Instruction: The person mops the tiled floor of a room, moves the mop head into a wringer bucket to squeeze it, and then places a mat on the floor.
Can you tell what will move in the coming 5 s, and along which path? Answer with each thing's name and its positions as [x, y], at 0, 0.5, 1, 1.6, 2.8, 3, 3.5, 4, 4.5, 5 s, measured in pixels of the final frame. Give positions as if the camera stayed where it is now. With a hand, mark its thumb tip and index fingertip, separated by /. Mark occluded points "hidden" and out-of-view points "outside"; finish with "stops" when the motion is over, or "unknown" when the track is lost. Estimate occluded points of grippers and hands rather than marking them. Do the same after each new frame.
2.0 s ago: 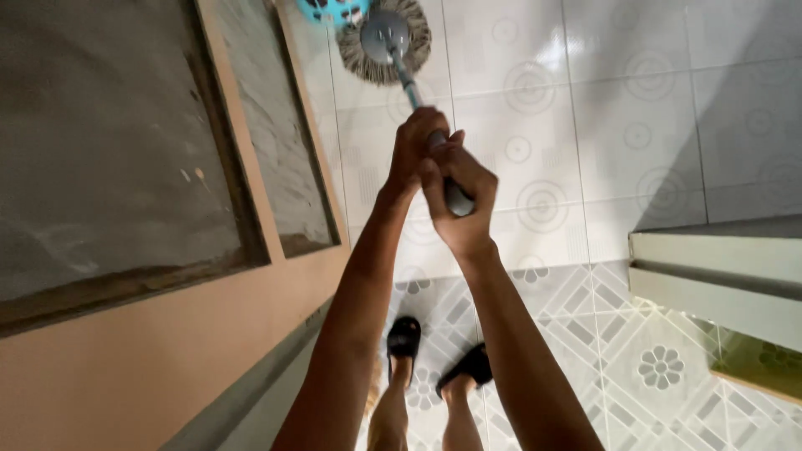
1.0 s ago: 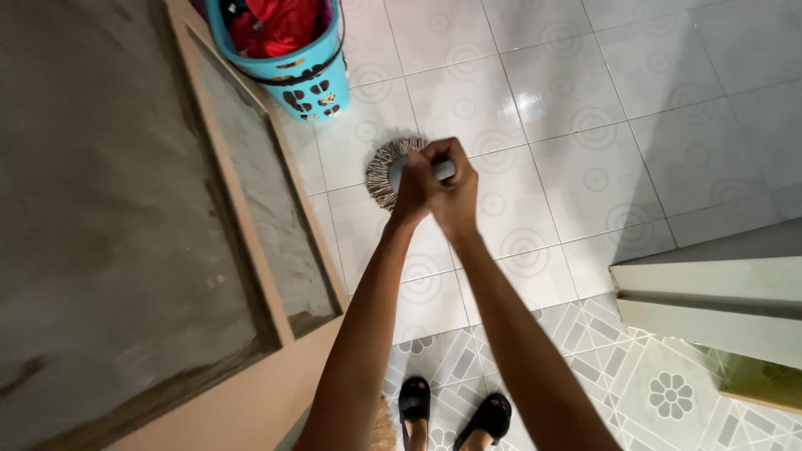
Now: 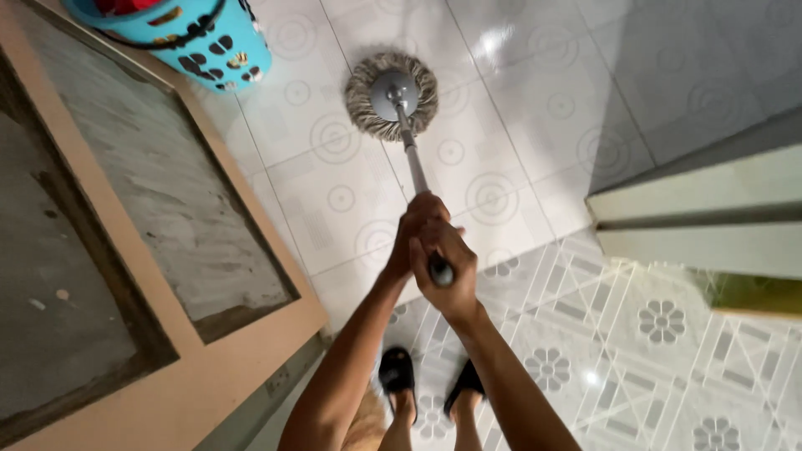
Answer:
spin mop with round gray head and metal handle: [409, 140] [417, 113] [409, 190] [471, 215] [462, 128] [391, 153] [280, 223] [385, 165] [414, 129] [417, 134]
left hand: [459, 229]/[438, 228] [450, 193]/[444, 191] [449, 268]/[444, 266] [501, 325]/[485, 324] [509, 199]/[504, 198] [450, 215]/[447, 211] [365, 267]/[352, 270] [483, 235]/[470, 236] [460, 221]/[455, 217] [446, 238]/[443, 228]
right hand: [418, 241]/[424, 246] [415, 195]/[425, 197] [424, 287]/[433, 293] [462, 346]/[464, 353] [488, 215]/[497, 217] [430, 241]/[437, 240] [345, 300]/[344, 298] [466, 247]/[470, 245] [428, 230]/[437, 228] [433, 248]/[446, 231]

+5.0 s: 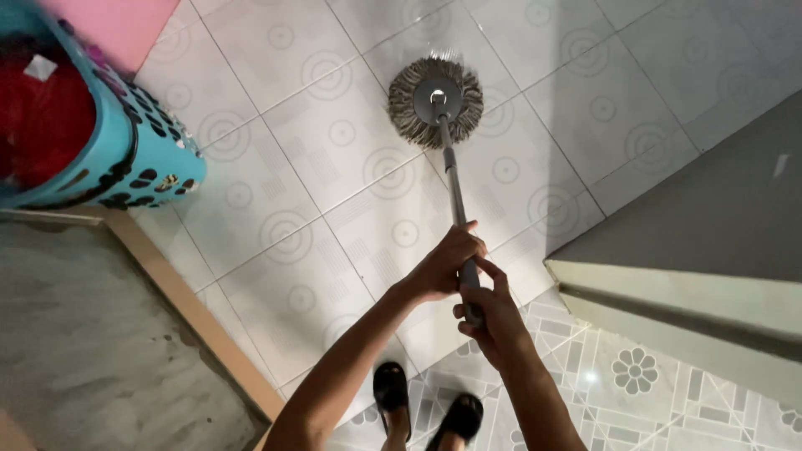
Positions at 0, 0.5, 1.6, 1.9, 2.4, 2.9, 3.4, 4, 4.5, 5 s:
spin mop with round gray head and metal handle: [449, 158] [456, 149] [425, 133] [516, 77] [458, 55] [462, 10] outside [244, 159] [275, 82] outside
left hand: [481, 275]/[479, 264] [462, 241]/[461, 239] [431, 236]/[439, 231] [500, 162]/[511, 160] [453, 158]/[457, 152] [465, 99]/[468, 99] [502, 73]/[511, 69] [268, 249]/[272, 242] [302, 178]/[299, 178] [405, 54]/[406, 56]
right hand: [468, 288]/[480, 265] [457, 245]/[458, 235] [420, 248]/[423, 232] [489, 159]/[495, 153] [447, 163]/[451, 158] [458, 118]/[467, 101] [491, 76]/[504, 53] [227, 283]/[254, 257] [284, 197]/[299, 174] [397, 44]/[401, 35]

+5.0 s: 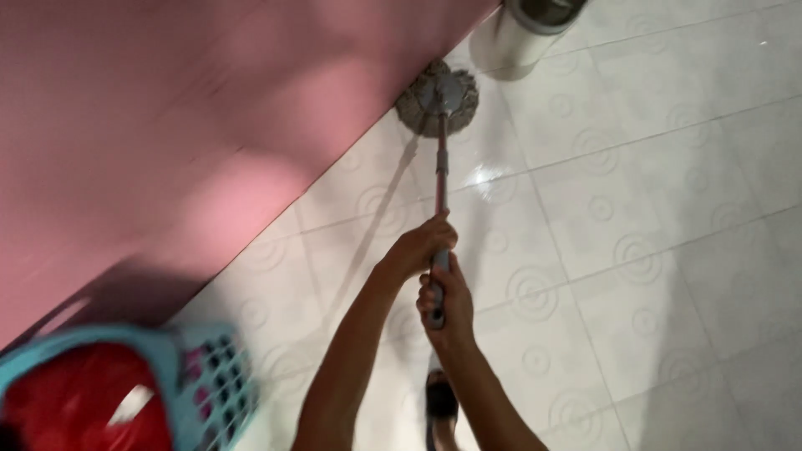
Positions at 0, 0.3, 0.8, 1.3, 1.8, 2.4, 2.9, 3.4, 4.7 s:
spin mop with round gray head and metal handle: [442, 163] [477, 115] [377, 219] [244, 337] [416, 158] [461, 99] [292, 198] [353, 188] [416, 83]
left hand: [441, 248]/[442, 251] [478, 202]/[478, 203] [370, 291]/[376, 288] [229, 391]/[248, 374] [405, 223]/[405, 227] [467, 144]/[462, 157] [280, 254]/[290, 253] [402, 231]/[396, 221] [466, 120]/[467, 92]
right hand: [439, 271]/[440, 250] [474, 224]/[475, 209] [341, 327]/[352, 310] outside/[174, 428] [377, 251]/[389, 229] [449, 161]/[450, 154] [251, 262]/[270, 245] [389, 224]/[392, 229] [442, 111]/[469, 90]

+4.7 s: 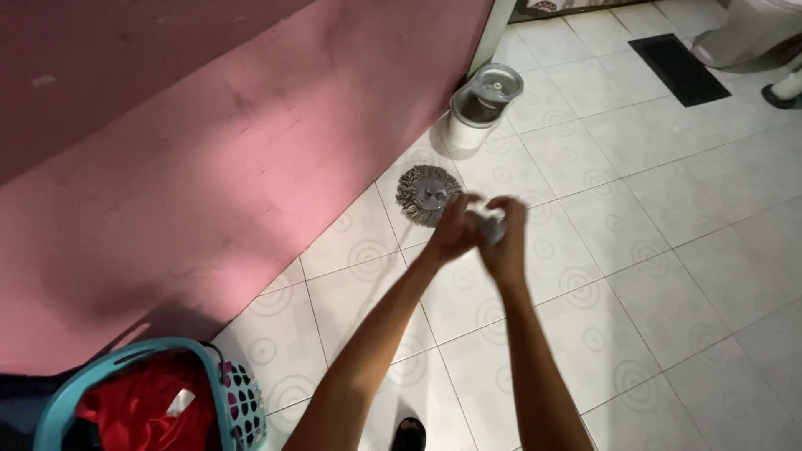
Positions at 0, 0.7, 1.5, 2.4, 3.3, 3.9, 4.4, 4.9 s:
spin mop with round gray head and metal handle: [449, 200] [459, 181] [536, 143] [584, 85] [580, 114] [576, 116] [596, 77] [594, 83]
left hand: [486, 223]/[483, 204] [487, 203]/[481, 205] [547, 198]/[532, 195] [592, 149]/[573, 151] [597, 159]/[583, 167] [616, 147]/[600, 159] [564, 136]/[564, 138] [618, 128]/[605, 134]
right hand: [473, 217]/[492, 202] [465, 187]/[470, 192] [513, 173]/[519, 180] [564, 139]/[569, 139] [565, 147]/[574, 145] [605, 101]/[600, 121] [596, 51]/[592, 74] [592, 102]/[585, 126]

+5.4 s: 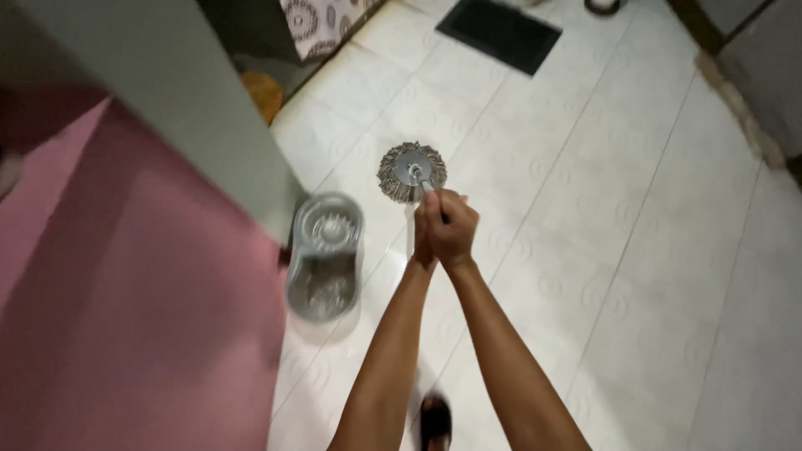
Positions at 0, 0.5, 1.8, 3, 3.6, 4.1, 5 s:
spin mop with round gray head and metal handle: [426, 185] [430, 157] [394, 190] [240, 319] [246, 295] [246, 278] [237, 277]
left hand: [446, 204]/[449, 220] [469, 204]/[474, 208] [404, 210]/[397, 203] [132, 175]/[106, 149] [216, 251]/[210, 244] [233, 250]/[224, 234] [225, 248]/[218, 227]
right hand: [430, 197]/[432, 215] [484, 203]/[483, 183] [377, 162]/[399, 143] [227, 256]/[234, 229] [258, 270]/[262, 248] [258, 256]/[257, 239] [248, 252]/[245, 236]

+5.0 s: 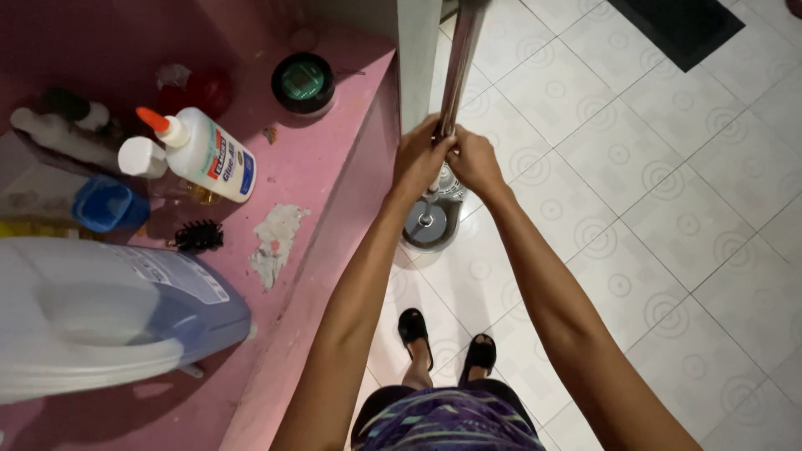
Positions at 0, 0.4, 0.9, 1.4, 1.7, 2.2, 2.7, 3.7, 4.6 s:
spin mop with round gray head and metal handle: [440, 167] [442, 170] [444, 172] [441, 174] [441, 171] [447, 163] [464, 126] [508, 11] outside
left hand: [453, 138]/[450, 118] [452, 151]/[450, 130] [454, 151]/[453, 130] [451, 149]/[449, 128] [451, 155]/[449, 141] [458, 150]/[454, 132] [498, 50]/[492, 18] outside outside
right hand: [448, 148]/[448, 134] [447, 157]/[445, 146] [448, 158]/[447, 147] [449, 157]/[448, 144] [445, 163]/[446, 151] [451, 161]/[451, 145] [489, 77]/[497, 55] outside outside

